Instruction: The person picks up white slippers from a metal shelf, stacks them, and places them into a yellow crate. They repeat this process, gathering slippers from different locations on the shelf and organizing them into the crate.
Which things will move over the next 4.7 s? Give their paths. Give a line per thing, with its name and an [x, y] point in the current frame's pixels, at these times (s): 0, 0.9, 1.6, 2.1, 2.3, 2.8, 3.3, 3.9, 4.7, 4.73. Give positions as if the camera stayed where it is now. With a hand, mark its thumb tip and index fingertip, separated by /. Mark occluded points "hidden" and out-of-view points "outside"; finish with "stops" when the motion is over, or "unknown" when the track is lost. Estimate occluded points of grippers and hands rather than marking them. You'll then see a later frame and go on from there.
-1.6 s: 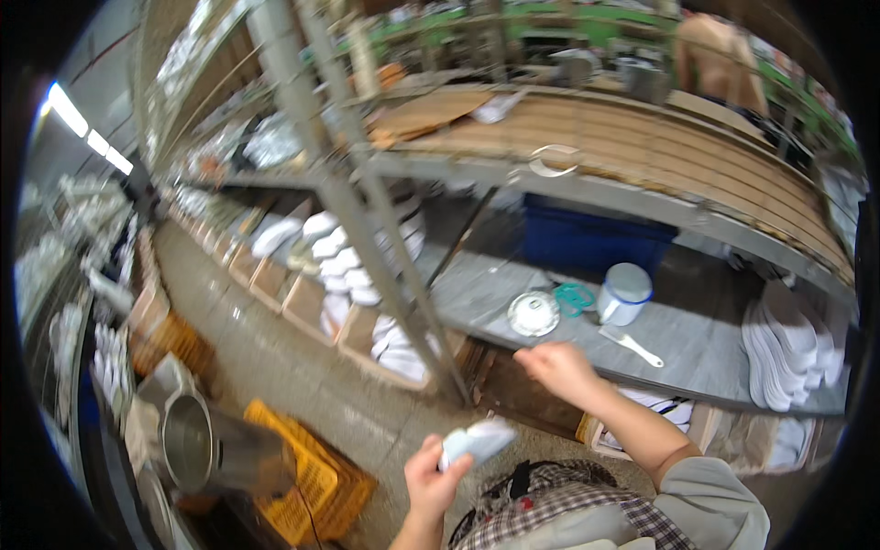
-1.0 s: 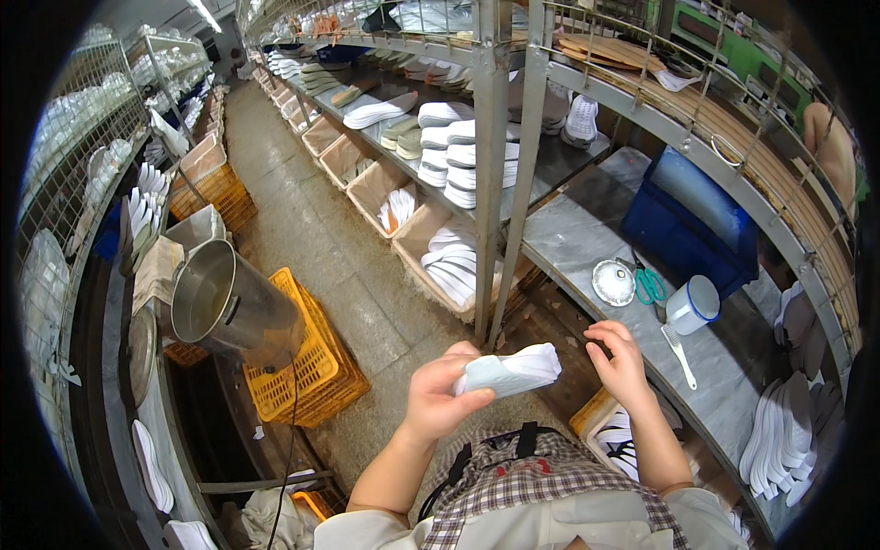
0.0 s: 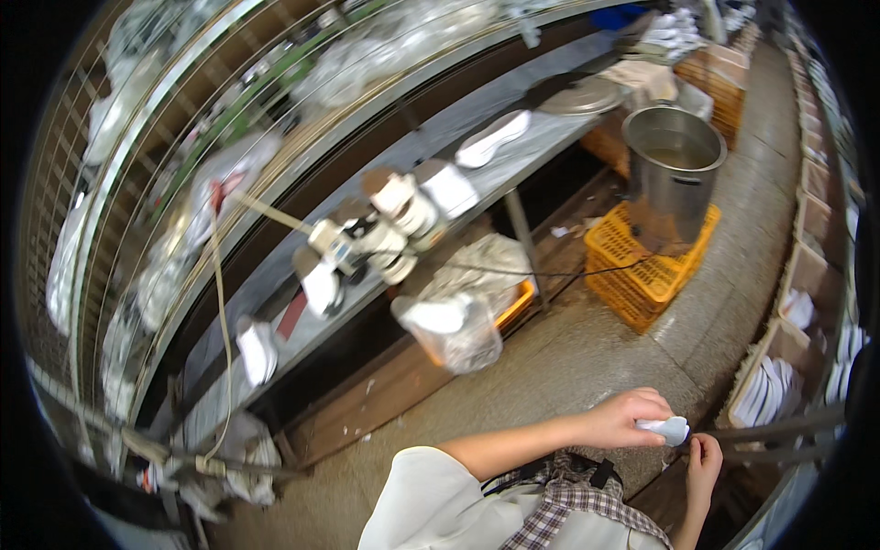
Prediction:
white shoe sole with pale blue tread: [667, 430] [604, 400] [690, 426] outside hidden hidden hidden outside outside outside
left hand: [655, 447]/[668, 425] [609, 420]/[609, 395] [681, 443]/[696, 424] outside/[695, 546] unknown
right hand: [697, 442]/[696, 442] [656, 427]/[656, 418] [669, 462]/[675, 456] outside outside outside outside outside [296, 504]/[298, 504] [295, 508]/[297, 509]

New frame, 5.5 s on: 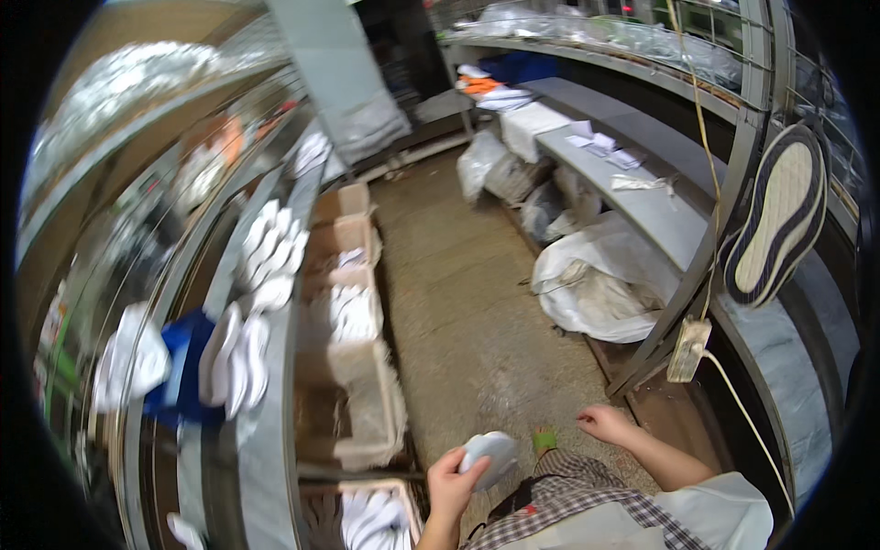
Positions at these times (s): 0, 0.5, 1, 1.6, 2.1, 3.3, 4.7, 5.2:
white shoe sole with pale blue tread: [490, 456] [451, 272] [467, 179] [500, 151] [506, 140] [505, 133] [468, 108] [431, 120]
left hand: [489, 459]/[482, 452] [447, 267]/[443, 264] [464, 180]/[462, 179] [500, 152]/[502, 151] [507, 142]/[509, 139] [506, 135]/[508, 133] [471, 112]/[467, 110] [436, 124]/[428, 127]
right hand: [581, 426]/[580, 418] [528, 245]/[529, 249] [537, 176]/[543, 179] [510, 138]/[510, 139] [512, 131]/[513, 134] [511, 130]/[512, 130] [473, 105]/[475, 106] [435, 111]/[434, 119]

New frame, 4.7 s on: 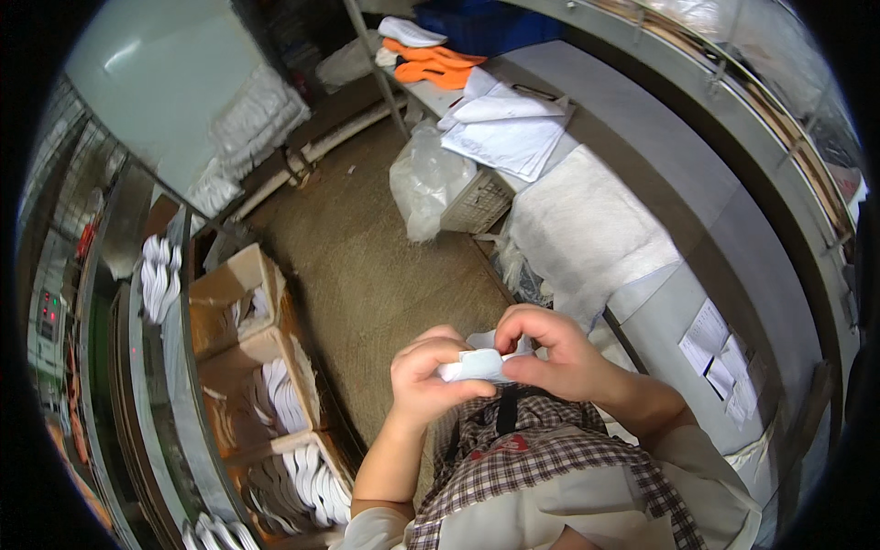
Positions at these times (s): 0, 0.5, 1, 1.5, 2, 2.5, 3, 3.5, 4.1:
white shoe sole with pale blue tread: [480, 363] [373, 473] outside hidden hidden hidden outside outside outside
left hand: [497, 394]/[472, 363] [401, 506]/[368, 474] outside outside outside [349, 531]/[337, 524] outside outside outside
right hand: [501, 365]/[504, 350] [374, 456]/[384, 475] outside outside outside outside/[343, 534] outside outside outside

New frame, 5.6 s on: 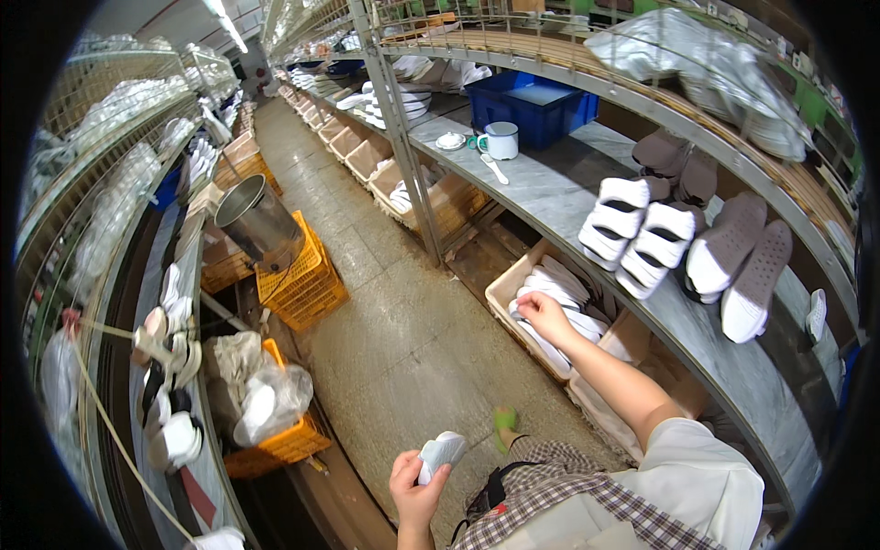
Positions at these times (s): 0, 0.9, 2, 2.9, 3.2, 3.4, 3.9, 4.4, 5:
white shoe sole with pale blue tread: [440, 455] [365, 221] [378, 168] [371, 166] stops
white scrub brush: [494, 168] [483, 117] [403, 103] [364, 107] [367, 101] [362, 108] [362, 111] [368, 100] [362, 111]
left hand: [449, 467]/[434, 459] [363, 226]/[361, 221] [377, 174]/[376, 167] [373, 170]/[372, 163] stops
right hand: [519, 308]/[518, 303] [515, 149]/[518, 145] [446, 134]/[447, 128] [399, 154]/[399, 147] [403, 147]/[403, 139] [397, 154]/[396, 145] [397, 155]/[395, 147] [404, 140]/[404, 131] [395, 153]/[393, 143]

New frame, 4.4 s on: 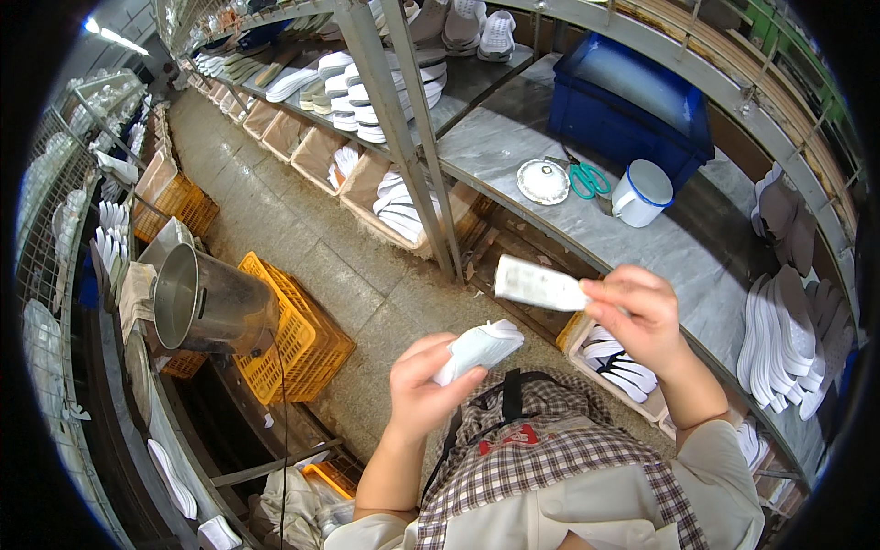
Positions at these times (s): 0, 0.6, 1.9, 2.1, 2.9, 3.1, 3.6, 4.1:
white shoe sole with pale blue tread: [478, 351] [476, 363] [483, 345] [480, 354] [490, 345] [485, 343] [439, 345] [463, 362]
white scrub brush: [567, 293] [536, 339] [559, 304] [550, 336] [617, 237] stops
left hand: [483, 373]/[470, 344] [489, 373]/[478, 344] [489, 369]/[478, 344] [491, 371]/[480, 347] [486, 380]/[473, 351] [485, 368]/[474, 341] [443, 364]/[426, 340] [458, 380]/[451, 358]
right hand: [584, 313]/[582, 288] [562, 344]/[558, 324] [579, 327]/[578, 304] [573, 344]/[570, 320] [625, 254]/[624, 241] [624, 263]/[623, 251] [548, 381]/[553, 373] [599, 317]/[599, 310]

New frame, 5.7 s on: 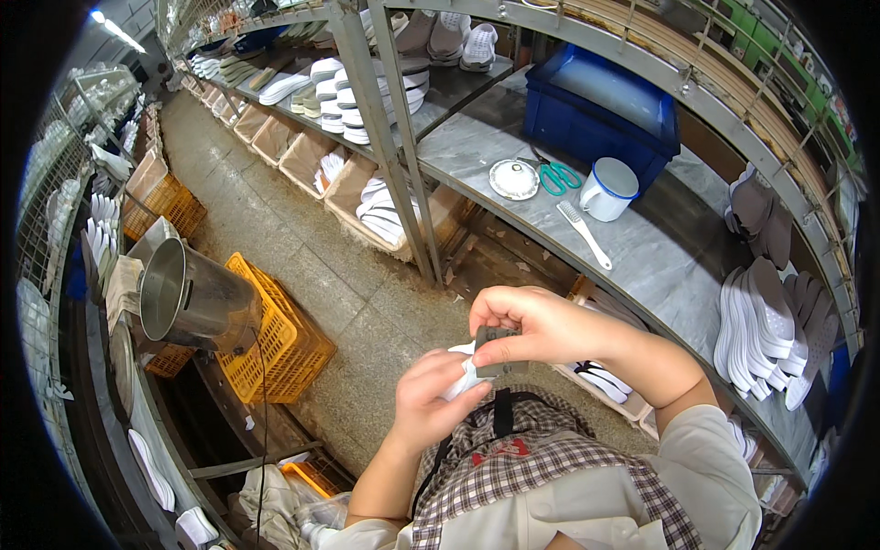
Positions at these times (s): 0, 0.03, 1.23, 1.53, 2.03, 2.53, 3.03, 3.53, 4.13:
white shoe sole with pale blue tread: [466, 373] [466, 372] [565, 364] [595, 379] [683, 435] [719, 547] outside hidden [798, 474]
small dark gray sandpaper piece: [499, 349] [500, 350] [643, 240] [614, 243] [614, 243] [614, 243] hidden hidden hidden
left hand: [484, 383]/[478, 358] [485, 384]/[479, 360] [562, 394]/[560, 363] [607, 388]/[611, 362] [666, 448]/[680, 426] outside/[722, 545] unknown
right hand: [478, 358]/[476, 331] [478, 359]/[477, 332] [646, 226]/[648, 221] [605, 333]/[621, 278] [728, 409]/[730, 406] outside outside unknown

